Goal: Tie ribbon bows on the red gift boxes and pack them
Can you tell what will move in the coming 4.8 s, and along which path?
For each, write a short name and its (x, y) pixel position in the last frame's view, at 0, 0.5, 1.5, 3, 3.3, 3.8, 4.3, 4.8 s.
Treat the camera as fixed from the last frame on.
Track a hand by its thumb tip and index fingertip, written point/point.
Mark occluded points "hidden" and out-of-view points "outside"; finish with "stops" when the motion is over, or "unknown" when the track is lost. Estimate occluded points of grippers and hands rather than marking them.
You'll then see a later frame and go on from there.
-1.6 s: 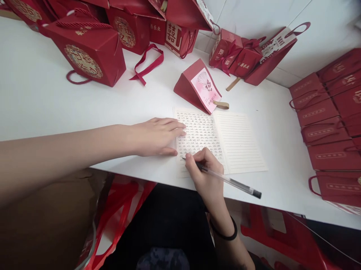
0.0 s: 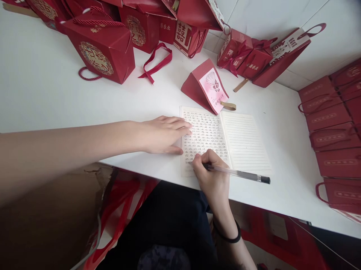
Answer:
black and clear pen: (228, 171) (231, 172) (269, 196) (218, 137) stops
red triangular gift box with pink wedding picture and gold loop: (206, 88) (206, 88) (206, 88) (201, 92) (197, 84) (172, 95) (185, 110) (177, 119)
right hand: (198, 156)/(207, 171) (198, 156)/(207, 172) (233, 160)/(236, 175) (216, 103)/(215, 102) (215, 92)/(214, 97) (189, 25)/(187, 46) outside/(195, 51) (196, 2)/(198, 23)

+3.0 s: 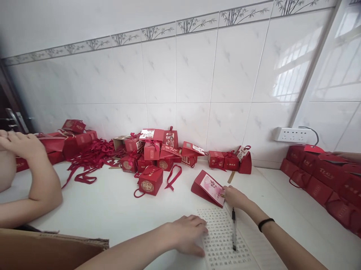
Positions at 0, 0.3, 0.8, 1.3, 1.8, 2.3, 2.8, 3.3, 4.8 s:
red triangular gift box with pink wedding picture and gold loop: (209, 188) (204, 185) (192, 200) (200, 209) (198, 216) (200, 218) (202, 216) (200, 211) (201, 220)
left hand: (203, 259)/(209, 233) (202, 254)/(208, 234) (189, 186)/(184, 171) (200, 197)/(197, 197) (196, 187)/(190, 181) (192, 183)/(197, 181) (191, 185)/(198, 178) (191, 183)/(198, 178) (191, 193)/(200, 180)
right hand: (223, 194)/(223, 193) (218, 187)/(219, 191) (193, 171)/(193, 176) (189, 176)/(197, 186) (194, 176)/(196, 180) (198, 181)/(196, 184) (197, 183)/(200, 191) (195, 185)/(197, 191) (201, 193)/(202, 198)

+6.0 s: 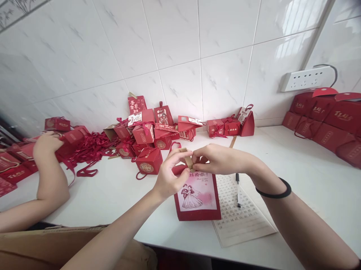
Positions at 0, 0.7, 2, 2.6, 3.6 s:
left hand: (186, 169)/(194, 154) (188, 170)/(191, 155) (192, 169)/(192, 172) (186, 162)/(188, 168) (188, 165)/(188, 171)
right hand: (196, 167)/(195, 172) (194, 166)/(196, 171) (195, 155)/(193, 159) (197, 161)/(201, 166) (196, 161)/(201, 166)

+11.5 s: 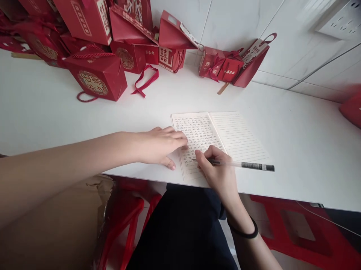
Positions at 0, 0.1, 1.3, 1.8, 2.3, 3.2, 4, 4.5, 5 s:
black and clear pen: (232, 164) (231, 161) (230, 159) (242, 162) (220, 156) (224, 155) stops
red gift box with crimson ribbon bow: (86, 18) (86, 18) (86, 18) (86, 18) (86, 18) outside (77, 3) (180, 114) (182, 119)
left hand: (174, 167)/(185, 150) (175, 167)/(185, 150) (176, 167)/(185, 151) (174, 169)/(186, 152) (170, 169)/(185, 154) (84, 8)/outside (75, 9)/outside (174, 138)/(171, 85) (185, 99)/(180, 96)
right hand: (196, 151)/(205, 166) (198, 152)/(207, 168) (200, 155)/(210, 168) (207, 152)/(216, 168) (208, 138)/(196, 137) (207, 114)/(199, 120) (202, 119)/(195, 125) (208, 115)/(206, 121) (206, 118)/(209, 128)

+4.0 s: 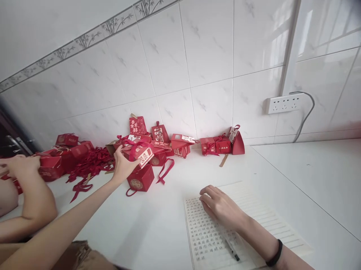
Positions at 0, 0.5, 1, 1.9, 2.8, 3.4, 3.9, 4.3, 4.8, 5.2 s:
red gift box with crimson ribbon bow: (141, 154) (181, 207) (178, 214) (183, 216) (182, 220) (179, 220) (177, 227) (180, 226) (179, 228) (180, 223)
left hand: (140, 158)/(122, 145) (185, 222)/(177, 181) (182, 193)/(182, 188) (180, 206)/(177, 220) (183, 216)/(192, 203) (188, 207)/(190, 207) (189, 210)/(193, 208) (193, 209)/(193, 209) stops
right hand: (205, 199)/(202, 205) (203, 198)/(207, 201) (200, 202)/(208, 209) (205, 190)/(212, 201) (202, 195)/(210, 204) (210, 186)/(215, 196) (172, 246)/(173, 250) (176, 245)/(179, 269) (173, 253)/outside (218, 234)/(219, 241)

